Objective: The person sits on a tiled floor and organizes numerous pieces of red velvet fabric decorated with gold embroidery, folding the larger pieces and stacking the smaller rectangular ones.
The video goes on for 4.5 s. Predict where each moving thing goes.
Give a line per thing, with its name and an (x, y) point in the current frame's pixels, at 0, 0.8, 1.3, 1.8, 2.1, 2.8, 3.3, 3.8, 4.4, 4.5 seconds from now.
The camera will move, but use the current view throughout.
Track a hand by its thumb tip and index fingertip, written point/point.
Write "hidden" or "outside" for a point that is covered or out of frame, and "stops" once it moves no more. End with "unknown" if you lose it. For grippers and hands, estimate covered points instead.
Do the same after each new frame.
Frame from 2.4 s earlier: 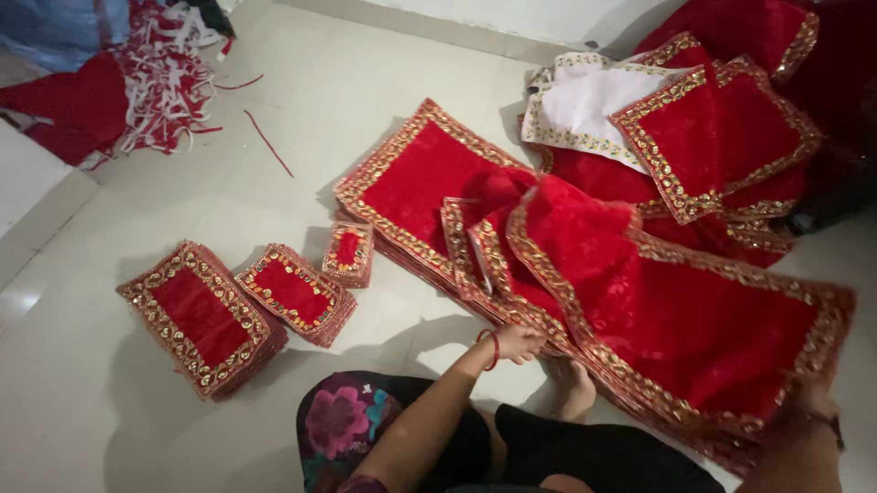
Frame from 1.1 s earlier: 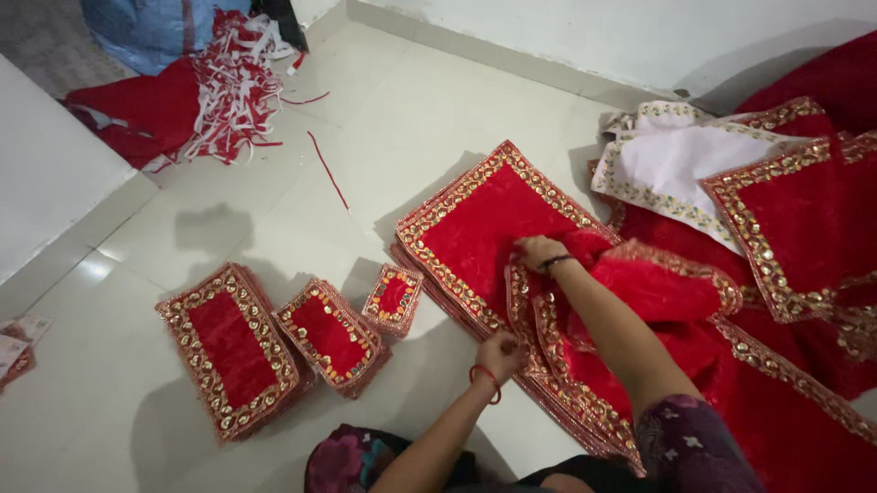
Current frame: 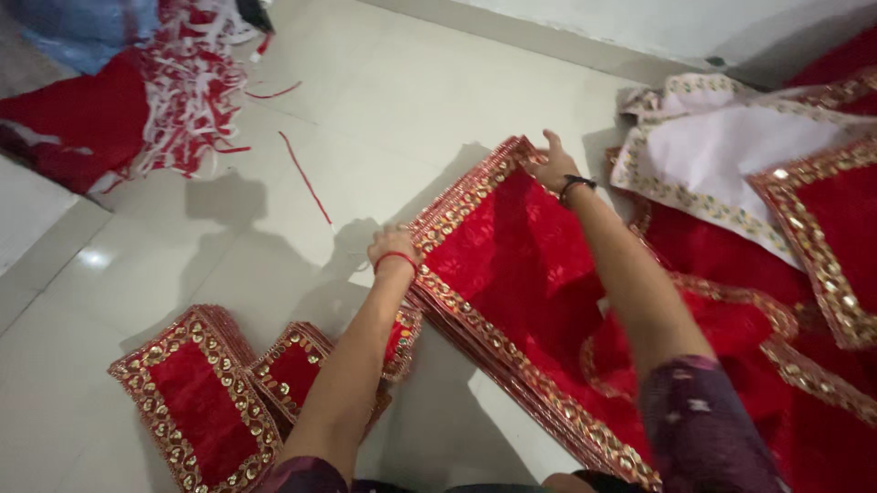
long red velvet runner with gold border: (630, 342) (624, 402) (624, 402) (624, 402) (624, 402) hidden hidden hidden hidden hidden
long red velvet runner with gold border: (713, 356) (694, 397) (707, 403) (657, 369) (645, 358) (643, 320) (631, 335) (646, 352) stops
left hand: (418, 253)/(405, 233) (604, 374)/(596, 360) (624, 407)/(622, 384) (493, 333)/(489, 336) (481, 323)/(475, 327) (442, 270)/(438, 266) (454, 295)/(435, 294) (516, 344)/(497, 331) (572, 375)/(554, 366) (587, 385)/(560, 371)
right hand: (528, 167)/(545, 138) (658, 325)/(663, 314) (682, 292)/(674, 285) (565, 167)/(568, 139) (611, 218)/(613, 220) (566, 169)/(567, 164) (573, 187)/(587, 168) (614, 456)/(626, 416) outside/(704, 484) outside

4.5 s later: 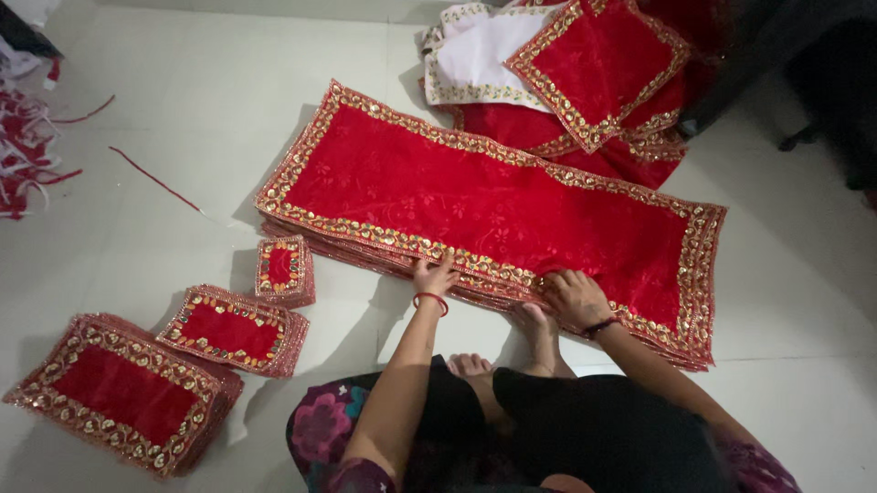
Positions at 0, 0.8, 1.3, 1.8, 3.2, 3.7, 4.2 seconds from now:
stack of long red velvet runners: (491, 230) (491, 230) (491, 230) (499, 232) (435, 197) (328, 134) (240, 98)
long red velvet runner with gold border: (486, 215) (477, 205) (486, 208) (502, 215) (437, 183) (330, 119) (243, 85)
left hand: (449, 256)/(432, 259) (473, 278)/(472, 285) (470, 284)/(471, 289) (448, 271)/(442, 280) (377, 237)/(354, 259) (345, 191)/(304, 209) (382, 225)/(347, 225)
right hand: (542, 301)/(549, 275) (667, 281)/(696, 296) (697, 283)/(704, 293) (674, 280)/(677, 284) (530, 249)/(520, 253) (439, 203)/(430, 209) (370, 146)/(372, 154)

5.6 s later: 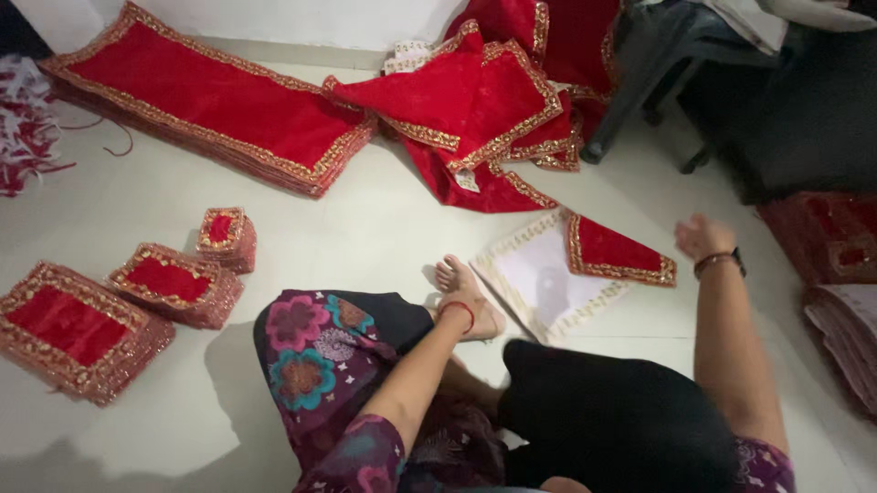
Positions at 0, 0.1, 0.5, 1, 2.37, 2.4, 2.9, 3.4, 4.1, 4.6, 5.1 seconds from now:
red velvet mat with white backing: (569, 271) (569, 271) (569, 271) (594, 285) (539, 257) (542, 257) (545, 252) (565, 236) stops
red velvet mat with gold border: (500, 107) (500, 107) (500, 107) (500, 107) (500, 107) (500, 107) (500, 107) (500, 107) (500, 113) (488, 229) (477, 237)
left hand: (470, 256)/(443, 260) (464, 253)/(447, 262) (523, 351)/(507, 338) (526, 316)/(503, 295) (431, 296)/(434, 289) (434, 295)/(436, 287) (451, 305)/(460, 284) (483, 250)/(481, 248) (473, 226)/(479, 233) (433, 240)/(443, 246) (442, 276)/(434, 262)
right hand: (696, 204)/(687, 206) (703, 181)/(697, 181) (610, 184)/(611, 170) (572, 238)/(574, 218) (604, 284)/(610, 282) (601, 280)/(606, 279) (557, 300)/(563, 293) (485, 198)/(487, 199) (524, 122)/(521, 128) (527, 256)/(521, 252) (559, 205)/(558, 209)

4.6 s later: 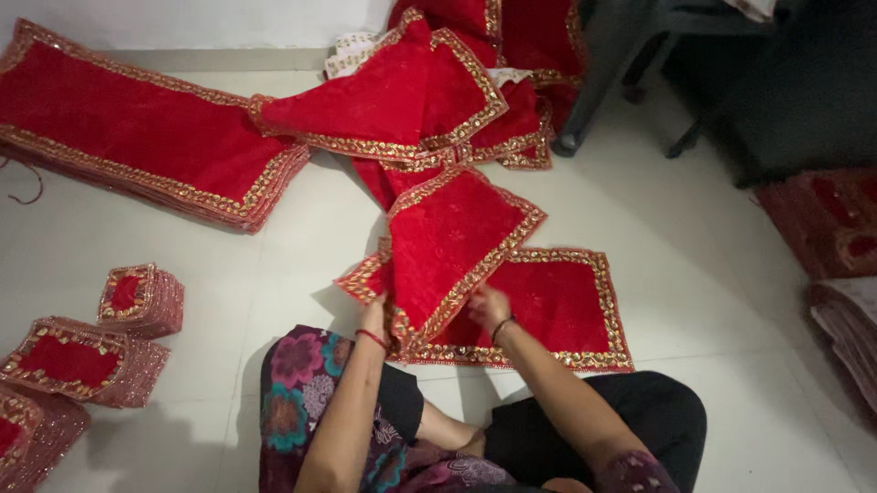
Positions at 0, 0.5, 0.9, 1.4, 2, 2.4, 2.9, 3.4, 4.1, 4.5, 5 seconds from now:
red velvet mat with gold border: (445, 253) (437, 254) (423, 252) (487, 219) (493, 314) (488, 308) (488, 292) (498, 299) (486, 303) (493, 301) (495, 302)
left hand: (374, 280)/(388, 284) (388, 319)/(378, 303) (370, 311)/(362, 296) (364, 253)/(361, 237) (377, 305)/(375, 300) (366, 303)/(359, 302) (463, 293)/(453, 269) (460, 308)/(435, 279) (500, 371)/(498, 360) stops
right hand: (485, 286)/(478, 282) (520, 225)/(519, 228) (511, 207)/(513, 209) (632, 208)/(630, 210) (604, 328)/(609, 336) (609, 318)/(618, 329) (481, 284)/(487, 263) (549, 280)/(563, 269) (590, 303)/(617, 297) (598, 306)/(610, 305) (599, 307)/(601, 310)

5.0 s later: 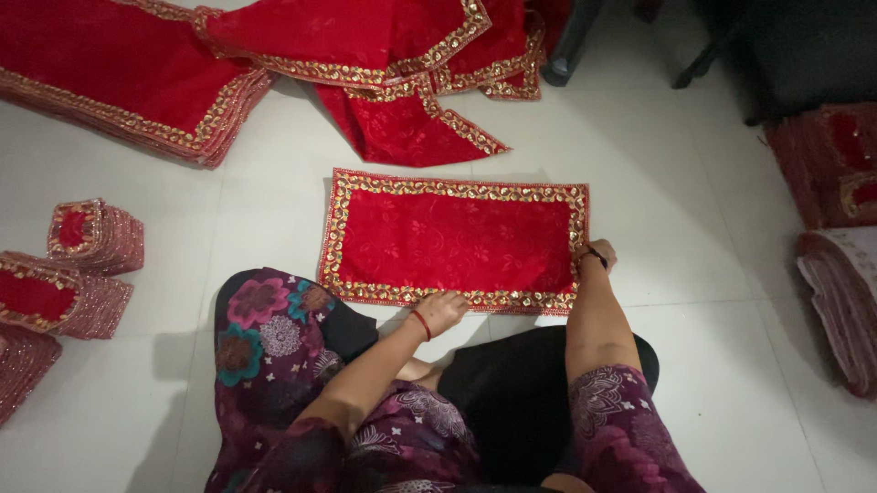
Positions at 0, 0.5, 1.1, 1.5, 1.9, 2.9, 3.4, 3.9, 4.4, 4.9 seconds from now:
red velvet mat with gold border: (456, 242) (484, 244) (531, 236) (593, 240) (594, 240) (570, 241) (570, 241) (570, 241) (570, 241) (600, 228)
large red velvet cloth with gold border: (395, 130) (395, 130) (395, 130) (405, 124) (394, 138) (336, 134) (381, 174) (337, 182) (332, 181) (354, 167)
left hand: (460, 312)/(462, 307) (487, 316)/(494, 310) (425, 188)/(424, 168) (420, 180)/(421, 161) (397, 214)/(395, 207) (334, 212)/(365, 210) (344, 188)/(372, 194) (280, 215)/(259, 202) (324, 243)/(303, 208) (447, 306)/(439, 249)
right hand: (579, 255)/(580, 259) (584, 226)/(600, 209) (527, 254)/(562, 213) (581, 261)/(610, 212) (592, 227)/(603, 220) (345, 218)/(333, 204) (439, 264)/(446, 254) (416, 282)/(422, 270) (463, 268)/(473, 263) (590, 280)/(603, 246)

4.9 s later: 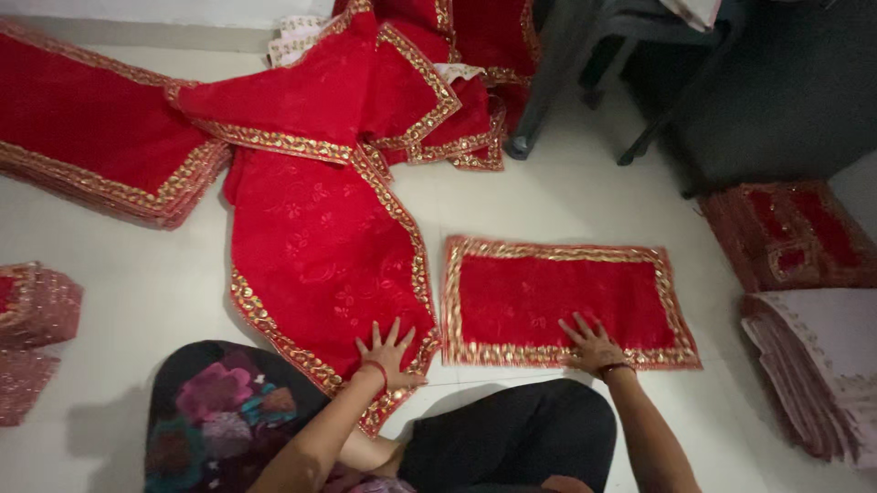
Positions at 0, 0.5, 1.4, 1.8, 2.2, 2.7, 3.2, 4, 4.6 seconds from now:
red velvet mat with gold border: (565, 301) (648, 312) (598, 349) (598, 349) (598, 349) (598, 349) (598, 349) (639, 333) (649, 340)
large red velvet cloth with gold border: (326, 246) (348, 254) (393, 267) (404, 313) (400, 304) (403, 305) (372, 314) (358, 301) (360, 301)
left hand: (424, 385)/(412, 325) (455, 337)/(458, 329) (361, 339)/(343, 308) (350, 332)/(348, 326) (233, 297)/(211, 284) (231, 283)/(224, 283) (181, 313)/(158, 298) (363, 367)/(347, 306) (369, 369)/(350, 305)
right hand: (558, 349)/(566, 314) (570, 299)/(596, 302) (411, 384)/(416, 343) (449, 386)/(462, 362) (416, 369)/(425, 328) (421, 378)/(417, 322) (430, 374)/(406, 320) (554, 310)/(568, 303) (574, 303)/(580, 301)

